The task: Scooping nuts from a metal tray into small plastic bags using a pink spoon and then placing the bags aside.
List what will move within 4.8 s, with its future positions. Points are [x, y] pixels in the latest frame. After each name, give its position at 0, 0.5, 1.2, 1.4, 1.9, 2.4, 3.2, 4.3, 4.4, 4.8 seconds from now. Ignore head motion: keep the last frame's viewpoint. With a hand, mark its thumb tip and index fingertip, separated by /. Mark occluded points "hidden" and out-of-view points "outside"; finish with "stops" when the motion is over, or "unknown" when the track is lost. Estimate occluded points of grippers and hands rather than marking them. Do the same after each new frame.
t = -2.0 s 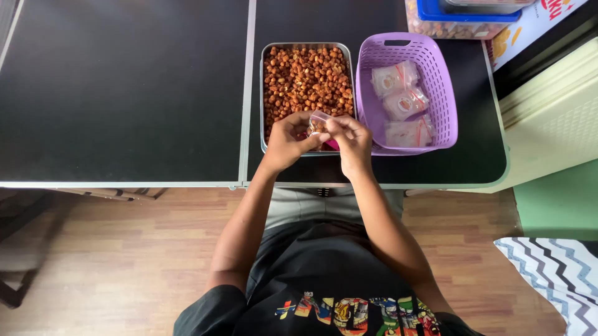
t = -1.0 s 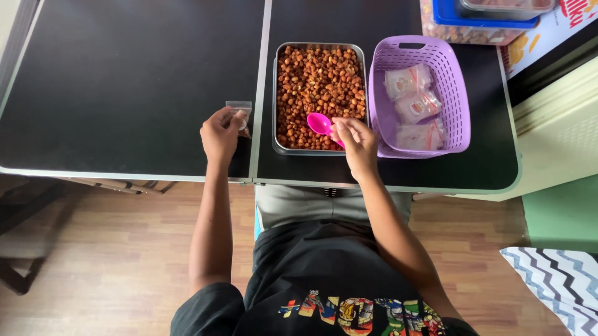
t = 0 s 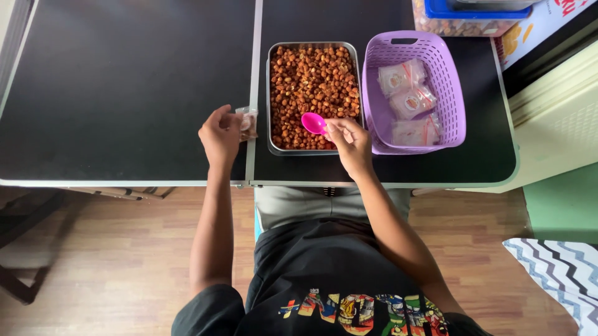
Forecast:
left hand: [238, 116]/[229, 108] [269, 130]/[253, 117] [260, 119]/[247, 112] [266, 117]/[255, 114] [301, 114]/[293, 109] [301, 109]/[294, 101] [338, 160]/[339, 85] [320, 109]/[333, 102] [326, 111]/[337, 95] [327, 113]/[330, 91]
right hand: [328, 126]/[325, 121] [328, 125]/[324, 122] [335, 121]/[335, 115] [397, 113]/[396, 98] [418, 141]/[413, 131] [416, 123]/[420, 122] [330, 109]/[322, 106] [332, 110]/[322, 100] [336, 106]/[332, 98] [418, 82]/[404, 91]

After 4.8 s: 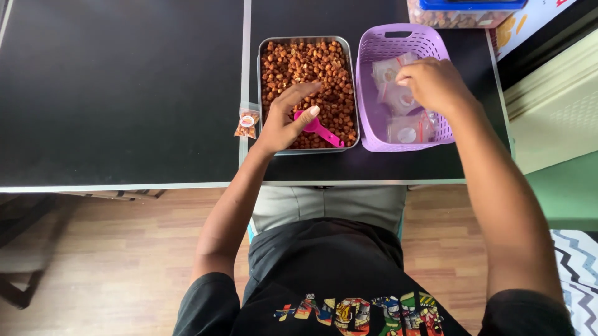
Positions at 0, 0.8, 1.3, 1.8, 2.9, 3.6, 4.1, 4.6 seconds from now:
small clear zip bag with round sticker: [410, 132] [408, 130] [417, 112] [324, 104] [311, 114] [307, 117] stops
left hand: [318, 109]/[322, 87] [319, 107]/[322, 87] [318, 107]/[322, 90] [309, 95]/[323, 94] [331, 140]/[324, 99] [323, 132]/[315, 102] [323, 133]/[317, 105] [321, 129]/[318, 110]
right hand: [410, 76]/[397, 85] [408, 138]/[403, 126] [410, 115]/[409, 114] [325, 105]/[326, 109] [320, 109]/[320, 113] [336, 104]/[327, 115] [325, 111]/[314, 119] [314, 125]/[314, 135]

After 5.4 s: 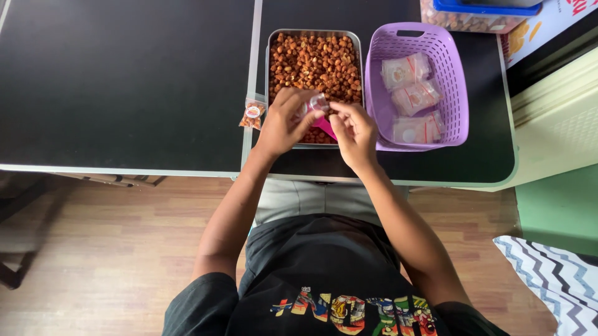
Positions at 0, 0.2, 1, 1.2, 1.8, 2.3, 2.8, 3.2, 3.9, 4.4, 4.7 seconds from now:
pink plastic spoon: [324, 125] [325, 124] [341, 120] [339, 125] [337, 126] [329, 122] [330, 118] [338, 115] [351, 101] [335, 105] [332, 102]
small clear zip bag with round sticker: [311, 105] [308, 100] [303, 97] [303, 96] [303, 98] [302, 100] [301, 100] [301, 99] [306, 104] stops
left hand: [322, 114]/[319, 93] [315, 105]/[313, 86] [311, 102]/[306, 83] [311, 102]/[306, 84] [315, 107]/[306, 85] [320, 114]/[305, 82] [321, 112]/[306, 84] [319, 110]/[306, 83] [324, 118]/[313, 90] stops
right hand: [333, 116]/[332, 104] [329, 134]/[338, 119] [344, 115]/[345, 116] [346, 115]/[348, 121] [346, 121]/[347, 119] [342, 114]/[342, 113] [340, 111]/[341, 109] [351, 109]/[353, 107] [366, 94]/[368, 93] [343, 99]/[347, 94] [339, 106]/[344, 99]

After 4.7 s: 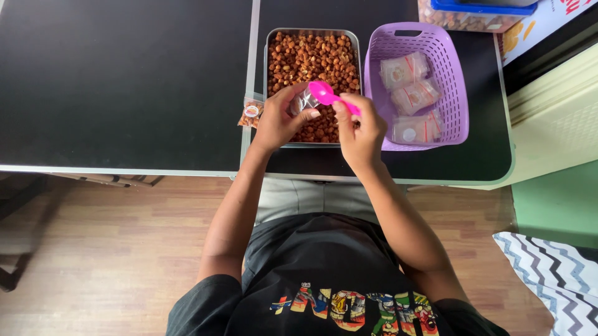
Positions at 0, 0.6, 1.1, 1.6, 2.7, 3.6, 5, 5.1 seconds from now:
pink plastic spoon: [333, 98] [330, 107] [331, 109] [340, 115] [322, 113] [332, 110] [321, 106] [321, 105]
small clear zip bag with round sticker: [303, 102] [288, 90] [280, 85] [289, 85] [287, 92] [296, 97] [296, 103] [296, 103]
left hand: [320, 114]/[309, 86] [286, 89]/[295, 75] [292, 93]/[282, 61] [298, 93]/[292, 65] [306, 102]/[295, 72] [313, 111]/[302, 82] [317, 117]/[305, 86] [317, 117]/[305, 86]
right hand: [337, 103]/[343, 96] [338, 105]/[342, 99] [339, 106]/[343, 103] [345, 112]/[350, 101] [330, 107]/[329, 107] [342, 107]/[343, 105] [320, 114]/[319, 111] [320, 113]/[318, 112]

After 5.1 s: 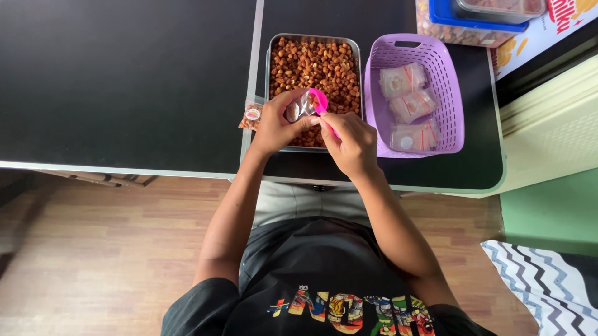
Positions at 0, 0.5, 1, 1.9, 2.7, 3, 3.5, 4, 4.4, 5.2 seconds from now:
pink plastic spoon: [324, 111] [340, 105] [328, 116] [328, 116] [330, 116] [329, 116] [330, 119] [323, 115] [322, 118] [327, 114]
small clear zip bag with round sticker: [299, 107] [291, 102] [287, 98] [299, 102] [294, 98] [285, 93] [289, 95] [287, 94] [289, 99] [291, 99]
left hand: [319, 123]/[308, 92] [310, 110]/[294, 92] [314, 110]/[292, 79] [320, 125]/[306, 89] [311, 111]/[289, 66] [300, 101]/[278, 72] [298, 97]/[296, 76] [299, 101]/[288, 74] [301, 104]/[297, 86] [302, 106]/[294, 84]
right hand: [323, 118]/[321, 117] [344, 111]/[345, 107] [332, 115]/[332, 114] [331, 115]/[333, 113] [334, 113]/[334, 111] [332, 114]/[333, 112] [333, 118]/[334, 116] [328, 110]/[328, 111] [327, 111]/[325, 111] [335, 109]/[334, 109]

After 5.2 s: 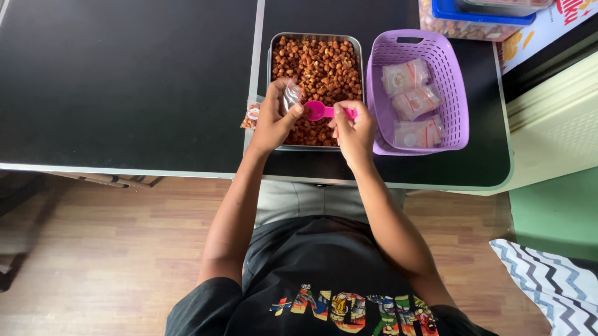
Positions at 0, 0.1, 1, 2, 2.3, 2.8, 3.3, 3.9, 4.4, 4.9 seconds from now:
pink plastic spoon: [328, 112] [331, 109] [336, 99] [325, 105] [332, 103] [334, 109] stops
small clear zip bag with round sticker: [292, 97] [292, 97] [300, 101] [298, 102] [295, 98] [278, 93] [277, 89] [291, 100] stops
left hand: [302, 104]/[294, 82] [308, 105]/[298, 85] [314, 111]/[309, 85] [317, 113]/[309, 87] [302, 101]/[303, 86] [268, 91]/[292, 74] [285, 99]/[281, 66] [316, 129]/[297, 75] [309, 105]/[290, 71] [315, 115]/[298, 82]
right hand: [336, 107]/[335, 106] [341, 106]/[340, 105] [347, 101]/[348, 97] [327, 112]/[326, 107] [337, 112]/[336, 105] [340, 108]/[340, 105] stops

